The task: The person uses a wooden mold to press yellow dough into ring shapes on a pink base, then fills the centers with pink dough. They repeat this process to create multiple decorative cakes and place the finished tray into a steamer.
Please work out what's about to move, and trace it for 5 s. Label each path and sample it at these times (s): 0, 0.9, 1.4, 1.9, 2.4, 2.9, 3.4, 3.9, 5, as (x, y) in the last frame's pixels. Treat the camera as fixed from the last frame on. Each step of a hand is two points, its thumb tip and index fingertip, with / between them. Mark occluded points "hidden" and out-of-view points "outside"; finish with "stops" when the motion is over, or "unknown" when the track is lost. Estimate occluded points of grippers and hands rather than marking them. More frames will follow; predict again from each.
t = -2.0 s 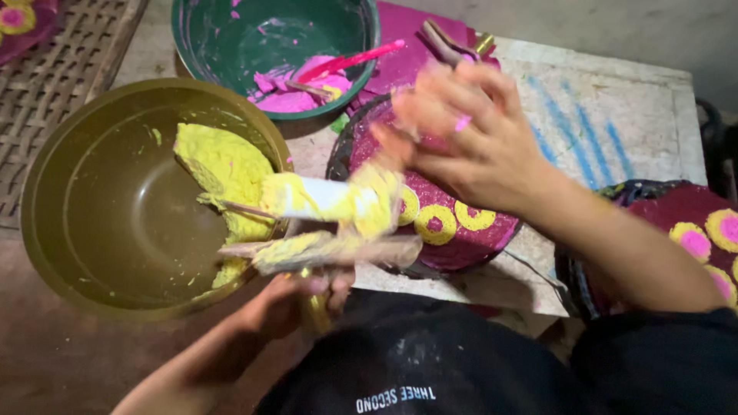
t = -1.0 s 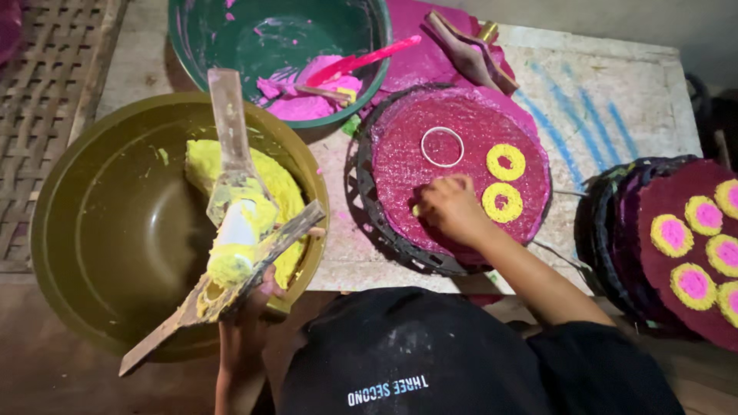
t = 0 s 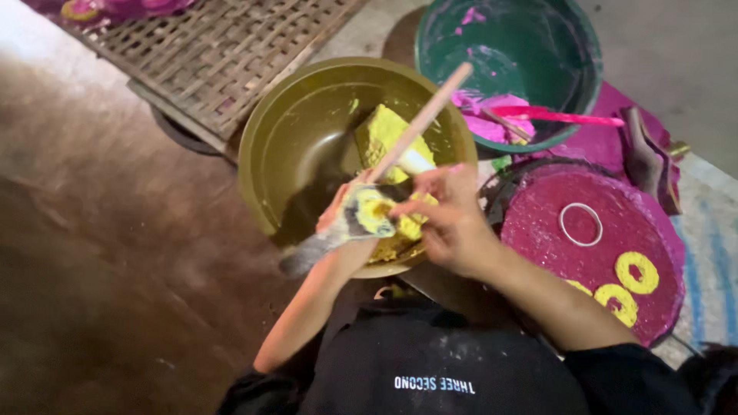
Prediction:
wooden press mold with brass tube: (369, 213) (301, 219) (303, 207) (364, 224) (368, 219) (358, 208) (319, 163) (319, 136) (269, 203)
wooden plunger with white piston: (394, 154) (300, 149) (307, 143) (414, 185) (410, 178) (397, 155) (331, 95) (326, 82) (285, 115)
wooden spatula stick: (445, 210) (418, 212) (446, 240) (476, 210) (498, 223) (500, 226) (401, 221) (403, 208) (455, 208)
left hand: (388, 210)/(370, 171) (317, 191)/(291, 169) (322, 192)/(294, 166) (377, 229)/(374, 204) (373, 225)/(378, 196) (366, 195)/(364, 168) (337, 159)/(317, 130) (331, 137)/(310, 109) (314, 206)/(303, 183)
right hand: (432, 219)/(399, 209) (446, 221)/(414, 212) (472, 241)/(435, 231) (427, 239)/(416, 223) (425, 234)/(420, 220) (429, 231)/(423, 216) (408, 232)/(390, 198) (408, 217)/(394, 187) (401, 216)/(361, 210)

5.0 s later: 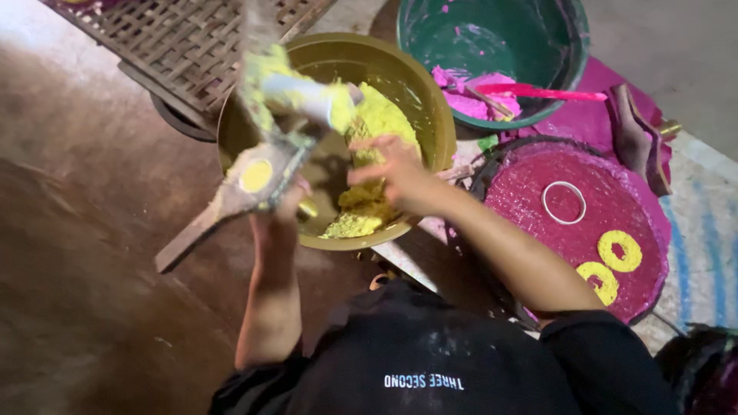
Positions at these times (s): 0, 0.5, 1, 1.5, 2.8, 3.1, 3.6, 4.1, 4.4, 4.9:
wooden press mold with brass tube: (256, 176) (492, 276) (604, 311) (731, 311) (585, 275) (575, 247) (561, 240) (548, 233) (587, 234) (688, 279)
wooden plunger with white piston: (268, 88) (672, 281) (674, 326) outside (642, 275) (609, 237) (587, 232) (574, 224) (618, 232) outside
thin white guide ring: (563, 203) (563, 203) (563, 203) (568, 199) (553, 232) (553, 232) (553, 232) (553, 232) (553, 232) (571, 230)
left hand: (300, 179)/(289, 157) (510, 302)/(522, 270) (616, 341)/(615, 326) (563, 189)/(557, 160) (563, 170)/(596, 169) (530, 142)/(547, 147) (519, 152)/(532, 154) (508, 136)/(523, 144) (546, 144)/(576, 150) (530, 263)/(562, 204)
right hand: (389, 190)/(349, 184) (675, 297)/(703, 207) (666, 344)/(732, 295) (709, 404)/(672, 342) (654, 312)/(601, 330) (640, 265)/(595, 298) (618, 255)/(601, 298) (599, 249)/(576, 282) (651, 263)/(631, 287) outside/(660, 314)

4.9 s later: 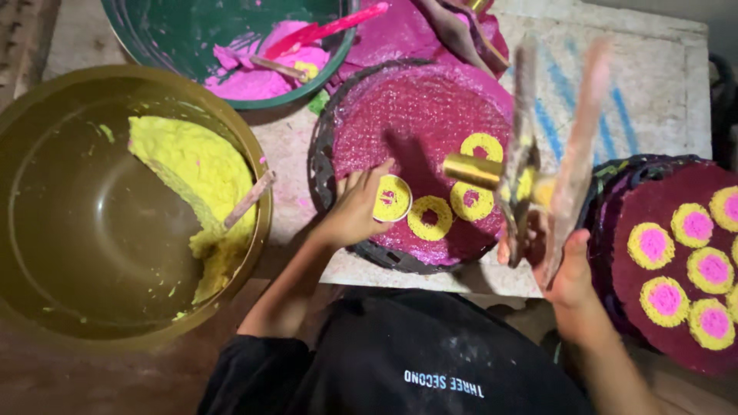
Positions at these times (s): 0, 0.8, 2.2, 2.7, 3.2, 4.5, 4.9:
wooden press mold with brass tube: (517, 182) (580, 189) (396, 195) (398, 187) (377, 197) (567, 211) (398, 296)
wooden plunger with white piston: (565, 190) (626, 209) (411, 172) (411, 168) (389, 178) (600, 215) (440, 324)
thin white guide ring: (390, 198) (377, 183) (377, 183) (377, 183) (377, 183) (432, 166) (417, 176)
left hand: (394, 226)/(392, 156) (342, 219)/(337, 202) (285, 121)/(318, 129) (307, 120)/(327, 131) (289, 127)/(309, 139) (430, 198)/(432, 129) (431, 339)/(434, 303)
right hand: (590, 237)/(511, 221) (631, 255)/(545, 232) (442, 177)/(457, 223) (435, 178)/(461, 206) (416, 185)/(439, 220) (615, 262)/(547, 253) (479, 366)/(494, 290)

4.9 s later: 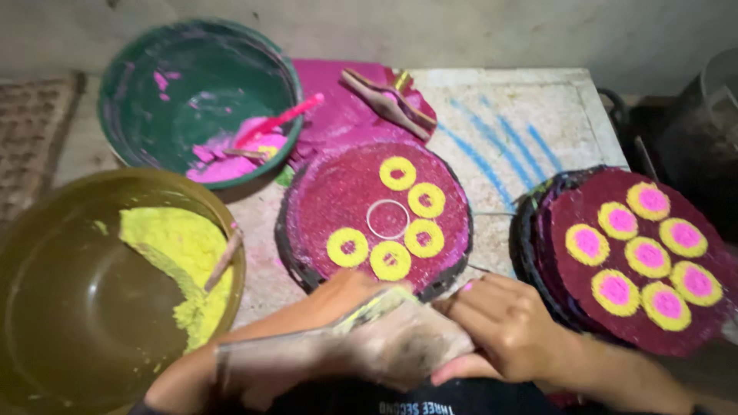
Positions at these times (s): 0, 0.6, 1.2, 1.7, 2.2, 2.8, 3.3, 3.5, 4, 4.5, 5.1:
wooden press mold with brass tube: (363, 323) (247, 405) outside (41, 400) (32, 393) (179, 296) (251, 247) (282, 233) (319, 231) (292, 214) (280, 204)
wooden plunger with white piston: (404, 344) (292, 410) outside outside outside (201, 223) (306, 185) (321, 172) (357, 176) (311, 158) (249, 116)
wooden spatula stick: (221, 263) (221, 263) (221, 263) (219, 288) (209, 321) (271, 225) (408, 237) (426, 242) (494, 253) (457, 235) (363, 210)
left hand: (397, 359)/(397, 326) (225, 396)/(233, 368) (60, 367)/(33, 351) (74, 355)/outside (58, 348)/outside (193, 304)/(166, 263) (270, 248)/(277, 222) (312, 240)/(299, 210) (348, 231)/(344, 213) (323, 213)/(322, 187) (297, 203)/(260, 170)
right hand: (444, 379)/(446, 305) outside/(336, 377) (151, 267)/(101, 237) (234, 278)/(226, 274) (226, 316)/(208, 318) (256, 265)/(225, 256) (372, 258)/(335, 229) (389, 254)/(366, 225) (457, 273)/(437, 251) (446, 251)/(432, 224) (363, 226)/(354, 201)

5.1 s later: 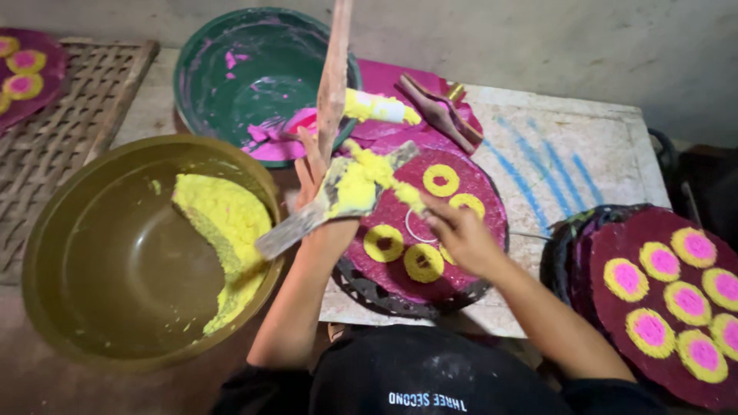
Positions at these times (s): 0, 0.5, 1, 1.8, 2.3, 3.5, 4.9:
wooden press mold with brass tube: (349, 189) (96, 196) (320, 266) (437, 259) (461, 258) (447, 222) (574, 259)
wooden plunger with white piston: (337, 101) (49, 99) (409, 191) (496, 259) (505, 239) (465, 206) (630, 284)
wooden spatula stick: (424, 207) (292, 247) (265, 269) stops
left hand: (365, 190)/(337, 154) (155, 189)/(114, 170) (345, 301)/(354, 254) (460, 286)/(467, 259) (404, 184)/(434, 155) (386, 154)/(396, 153) (431, 237)/(412, 181)
right hand: (424, 222)/(416, 197) (316, 254)/(281, 235) (429, 195)/(410, 131) (531, 297)/(501, 223) (543, 268)/(511, 297) (495, 216)/(494, 259) (640, 325)/(549, 297)

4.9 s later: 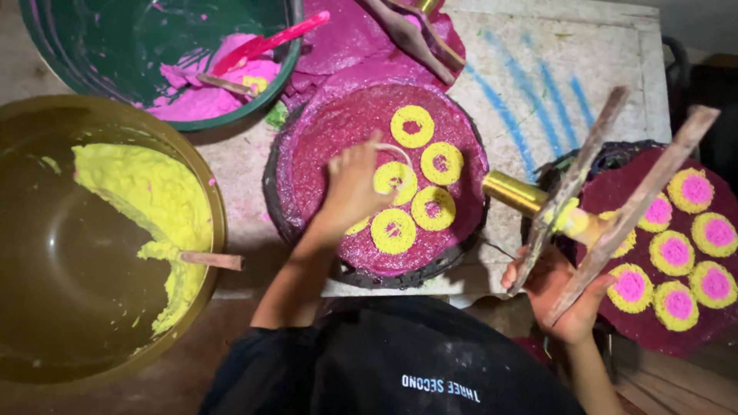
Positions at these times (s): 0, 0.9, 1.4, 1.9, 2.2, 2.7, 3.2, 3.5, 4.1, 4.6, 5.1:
wooden press mold with brass tube: (553, 210) (520, 200) (511, 208) (482, 214) (403, 227) (368, 200) (364, 185) (374, 194) (491, 166) (529, 196) (524, 205)
wooden plunger with white piston: (611, 235) (572, 219) (562, 233) (527, 225) (432, 200) (379, 176) (375, 166) (384, 175) (530, 166) (567, 203) (563, 212)
thin white guide ring: (390, 168) (351, 203) (356, 203) (370, 204) (365, 203) (365, 203) (365, 203) (365, 203) (372, 200) (352, 164) (346, 179)
round black tray with pink liner: (378, 179) (397, 187) (389, 186) (389, 186) (389, 186) (389, 186) (389, 186) (389, 186) (389, 186) (389, 186) (404, 189)
left hand: (398, 194)/(372, 130) (326, 248)/(297, 222) (361, 232)/(335, 170) (389, 212)/(356, 154) (292, 137)/(347, 118) (267, 143)/(285, 144) (268, 120)/(284, 125) (279, 133)/(294, 138) (364, 220)/(351, 162) (363, 196)/(343, 135) (301, 197)/(310, 176)
right hand: (618, 280)/(525, 250) (582, 260)/(495, 238) (572, 275)/(492, 244) (546, 266)/(483, 245) (465, 207)/(450, 252) (411, 187)/(440, 226) (403, 182)/(415, 195) (412, 183)/(435, 217) (558, 207)/(494, 210) (584, 247)/(511, 238) (580, 255)/(509, 244)

